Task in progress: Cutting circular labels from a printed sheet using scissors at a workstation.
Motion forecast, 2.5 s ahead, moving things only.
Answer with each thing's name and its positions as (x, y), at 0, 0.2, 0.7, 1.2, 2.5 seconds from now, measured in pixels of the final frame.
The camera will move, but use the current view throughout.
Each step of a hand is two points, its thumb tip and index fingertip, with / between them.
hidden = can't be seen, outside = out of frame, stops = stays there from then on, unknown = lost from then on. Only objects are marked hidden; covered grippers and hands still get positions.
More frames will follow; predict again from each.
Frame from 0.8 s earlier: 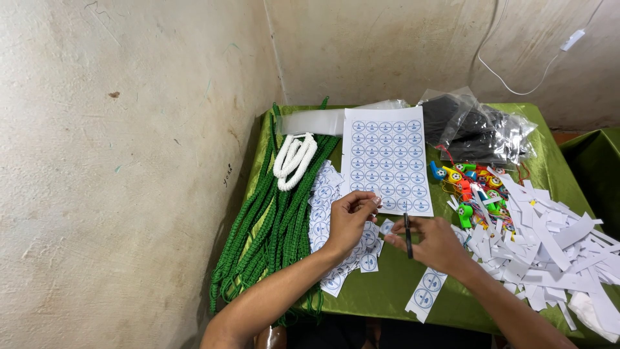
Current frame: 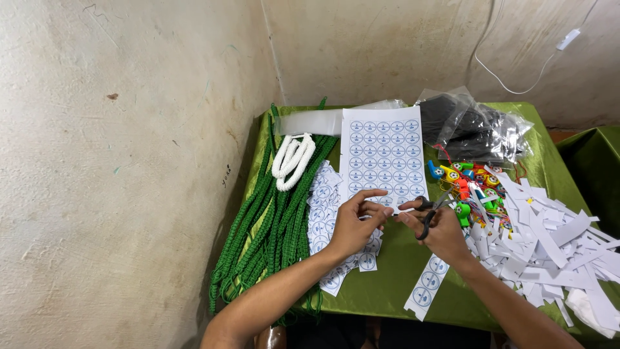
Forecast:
black-handled scissors: (431, 211) (432, 214) (526, 189) (535, 180) (463, 206)
paper strip of blue circular labels: (429, 282) (429, 282) (429, 282) (444, 265) (418, 231)
left hand: (391, 210)/(387, 195) (403, 226)/(400, 213) (409, 338)/(436, 299) (422, 297)/(423, 294) (394, 219)/(405, 216)
right hand: (401, 220)/(403, 213) (406, 218)/(407, 216) (525, 206)/(545, 211) (534, 185)/(543, 192) (432, 219)/(424, 222)

